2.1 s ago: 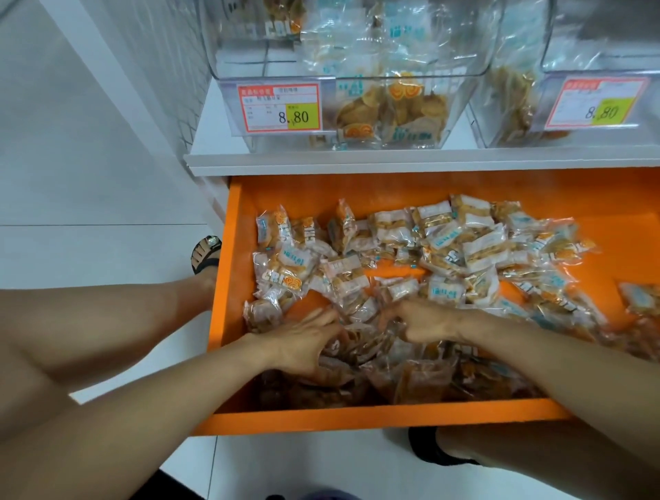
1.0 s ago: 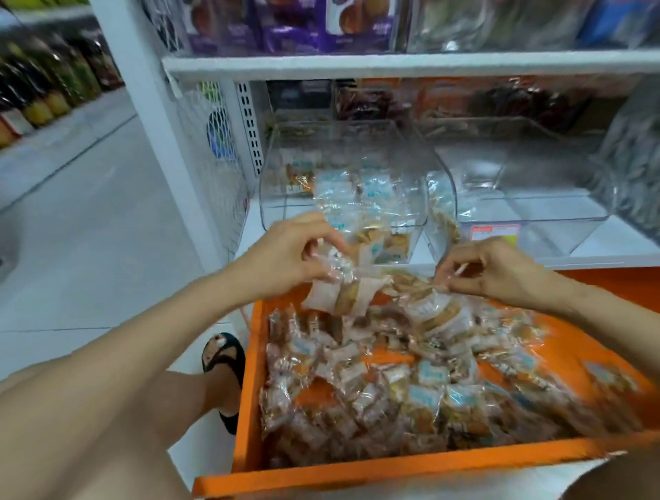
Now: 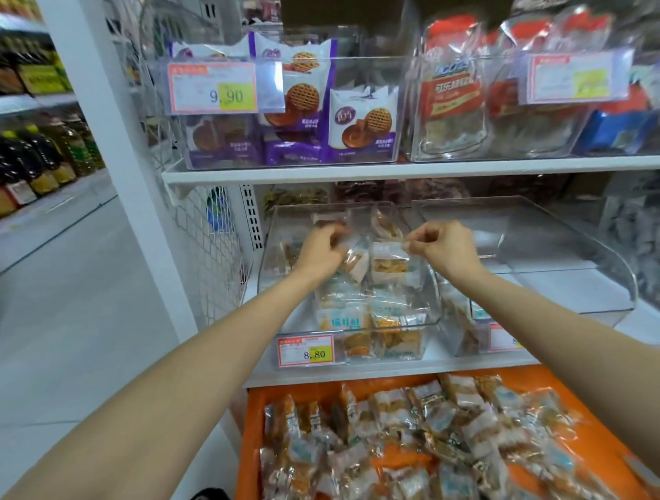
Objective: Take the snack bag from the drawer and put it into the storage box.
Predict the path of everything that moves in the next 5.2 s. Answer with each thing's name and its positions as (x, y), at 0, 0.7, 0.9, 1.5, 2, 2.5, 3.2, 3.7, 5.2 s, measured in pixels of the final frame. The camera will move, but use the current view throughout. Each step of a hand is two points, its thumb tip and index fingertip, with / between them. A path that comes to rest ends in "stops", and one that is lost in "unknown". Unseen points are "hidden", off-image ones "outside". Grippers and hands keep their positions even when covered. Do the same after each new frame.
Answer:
clear snack bag with teal label: (353, 263) (359, 270) (362, 273) (295, 243) (291, 261) (302, 267) (304, 266) hidden hidden
clear snack bag with teal label: (393, 264) (395, 260) (395, 259) (396, 255) (414, 239) (418, 255) (407, 264) (373, 266) (297, 268)
clear snack bag with teal label: (387, 224) (371, 240) (367, 244) (353, 258) (353, 258) (353, 258) (353, 258) hidden (379, 230)
left hand: (345, 249)/(349, 233) (353, 260)/(343, 261) (358, 280)/(339, 255) (303, 241)/(273, 218) (294, 246)/(285, 233) (301, 241)/(299, 235) (309, 239)/(306, 234) (361, 261)/(358, 245) (291, 256)/(294, 244)
right hand: (401, 243)/(406, 244) (382, 260)/(385, 258) (392, 264)/(384, 254) (386, 232)/(390, 220) (405, 225)/(421, 219) (419, 248)/(429, 236) (416, 258)/(425, 250) (410, 278)/(391, 270) (376, 241)/(375, 213)

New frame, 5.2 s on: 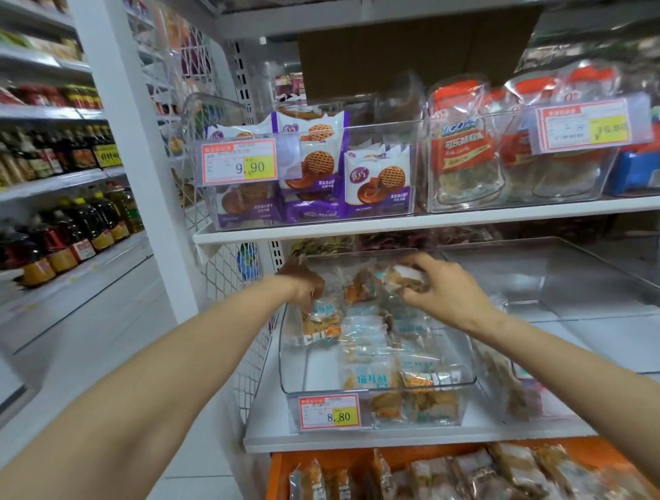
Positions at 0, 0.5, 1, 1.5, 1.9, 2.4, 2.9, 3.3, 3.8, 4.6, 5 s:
clear snack bag with teal label: (321, 319) (320, 320) (323, 327) (322, 332) stops
clear snack bag with teal label: (402, 279) (438, 278) (434, 289) (435, 288) (440, 291) (440, 288) (441, 289) (444, 290) (446, 291) (439, 294) (392, 337)
left hand: (315, 306)/(318, 294) (315, 313)/(320, 292) (330, 313)/(328, 299) (326, 305)/(325, 302) (318, 323)/(336, 333) (321, 310)/(321, 306) (319, 329)/(322, 314) (322, 327)/(340, 304) (319, 322)/(329, 295) (375, 301)/(377, 298) (381, 329)/(375, 307)
right hand: (400, 290)/(397, 262) (438, 298)/(440, 275) (432, 307)/(432, 282) (433, 303)/(432, 279) (438, 303)/(436, 286) (437, 300)/(437, 285) (438, 300)/(437, 284) (438, 302)/(438, 287) (438, 302)/(437, 286) (436, 299)/(430, 300) (393, 345)/(392, 310)

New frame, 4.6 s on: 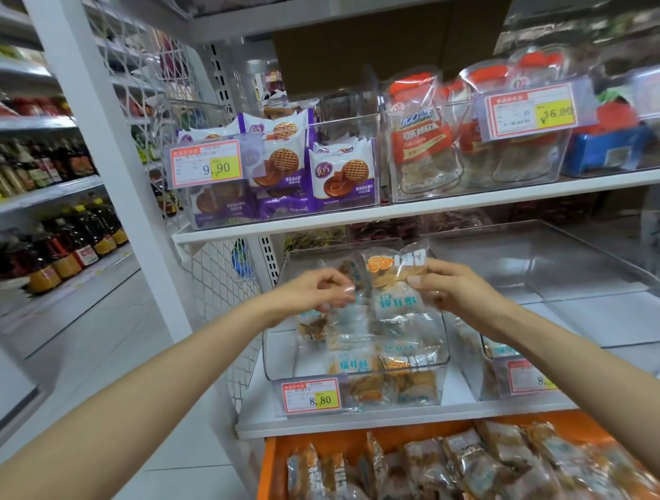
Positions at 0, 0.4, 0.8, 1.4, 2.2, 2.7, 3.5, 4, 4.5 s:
clear snack bag with teal label: (350, 271) (350, 271) (350, 271) (350, 271) (350, 271) (342, 274) (344, 260) (323, 305) (329, 288)
clear snack bag with teal label: (397, 279) (347, 322) (317, 318) (291, 305) (290, 336) (292, 333) (292, 333) hidden hidden
left hand: (352, 290)/(355, 287) (354, 316)/(350, 295) (279, 304)/(272, 295) (271, 325)/(270, 318) (274, 328)/(271, 318) (274, 311)/(266, 294) (293, 300)/(295, 285) (315, 317)/(308, 312) (304, 313)/(303, 301)
right hand: (408, 285)/(402, 286) (366, 331)/(367, 297) (352, 309)/(357, 285) (316, 303)/(315, 284) (312, 327)/(305, 311) (350, 272)/(326, 246) (339, 272)/(345, 258) (332, 289)/(323, 263) (333, 284)/(342, 276)

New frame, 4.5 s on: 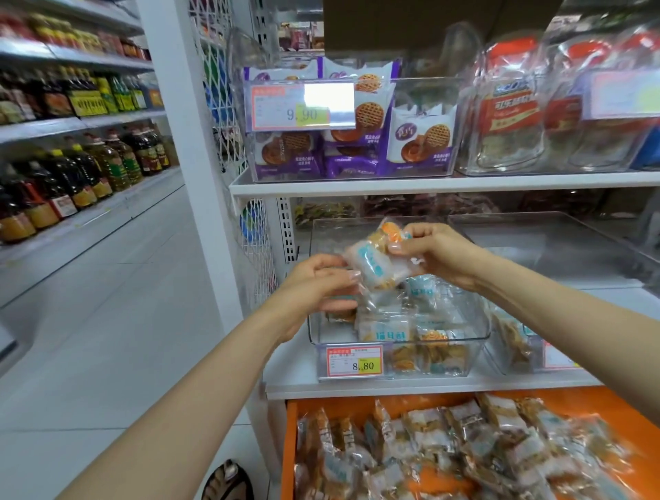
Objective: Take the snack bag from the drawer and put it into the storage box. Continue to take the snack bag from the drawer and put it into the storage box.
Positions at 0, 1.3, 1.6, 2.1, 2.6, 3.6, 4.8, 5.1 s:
clear snack bag with teal label: (379, 258) (344, 289) (339, 305) (337, 313) stops
clear snack bag with teal label: hidden hidden hidden hidden hidden (351, 472) (352, 491) (360, 490)
left hand: (360, 279)/(354, 268) (319, 302)/(309, 284) (318, 304)/(312, 287) (317, 304)/(313, 288) (320, 307)/(311, 287) (332, 470)/(346, 430) (330, 466)/(340, 462) (338, 466)/(346, 464)
right hand: (388, 254)/(397, 246) (343, 299)/(335, 273) (341, 308)/(335, 290) (336, 315)/(344, 303) (338, 303)/(336, 278) (382, 493)/(364, 457) outside/(366, 499) outside/(394, 498)

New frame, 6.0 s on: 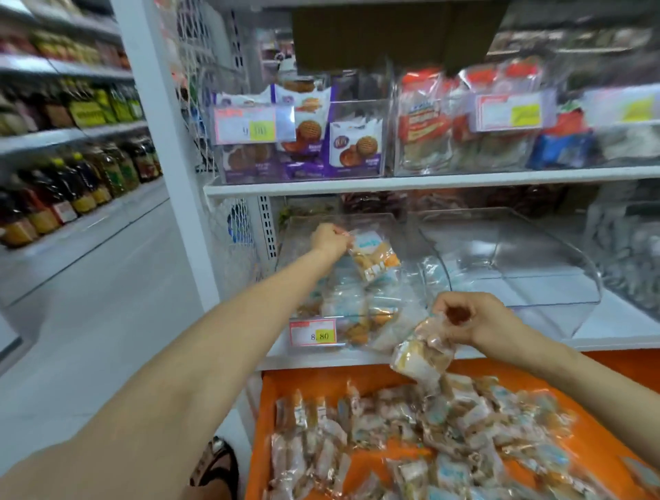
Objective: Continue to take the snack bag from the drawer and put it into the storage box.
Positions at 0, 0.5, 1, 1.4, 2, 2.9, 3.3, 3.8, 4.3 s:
clear snack bag with teal label: (372, 256) (361, 243) stops
clear snack bag with teal label: (423, 354) (373, 260) (347, 267) (335, 255) (304, 256) (305, 289) (303, 300) (300, 295) (298, 302)
clear snack bag with teal label: (400, 328) hidden hidden hidden (370, 268) stops
left hand: (350, 244)/(348, 240) (325, 249)/(325, 249) (341, 261)/(345, 266) (324, 255)/(323, 244) (297, 252)/(297, 237) (320, 286)/(320, 276) (306, 300)/(306, 286) (292, 262)/(288, 247) (282, 280)/(284, 265)
right hand: (429, 341)/(446, 331) (380, 250)/(390, 252) (371, 277)/(368, 267) (351, 279)/(349, 252) (376, 276)/(366, 264) (390, 283)/(381, 284) (391, 286)/(382, 287) (327, 283)/(316, 281) (320, 309)/(296, 318)

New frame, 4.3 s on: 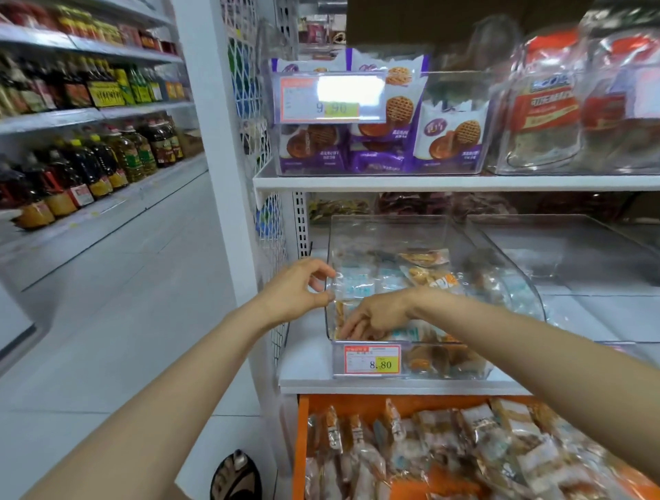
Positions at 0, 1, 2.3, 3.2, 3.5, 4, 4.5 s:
clear snack bag with teal label: (424, 258) (419, 247) (395, 280) (364, 322) (362, 326) stops
clear snack bag with teal label: (431, 278) (431, 278) (431, 278) (431, 278) (431, 278) (419, 274) (425, 274)
left hand: (334, 293)/(335, 274) (375, 260)/(377, 267) (379, 264)/(376, 261) (358, 327)/(361, 309) (360, 319)/(364, 306) (363, 320)/(362, 301) (398, 258)/(395, 267)
right hand: (373, 328)/(343, 336) (436, 241)/(435, 242) (431, 284)/(431, 276) (472, 288)/(462, 287) (477, 283)/(467, 282) (422, 283)/(427, 265) (424, 305)/(423, 248)

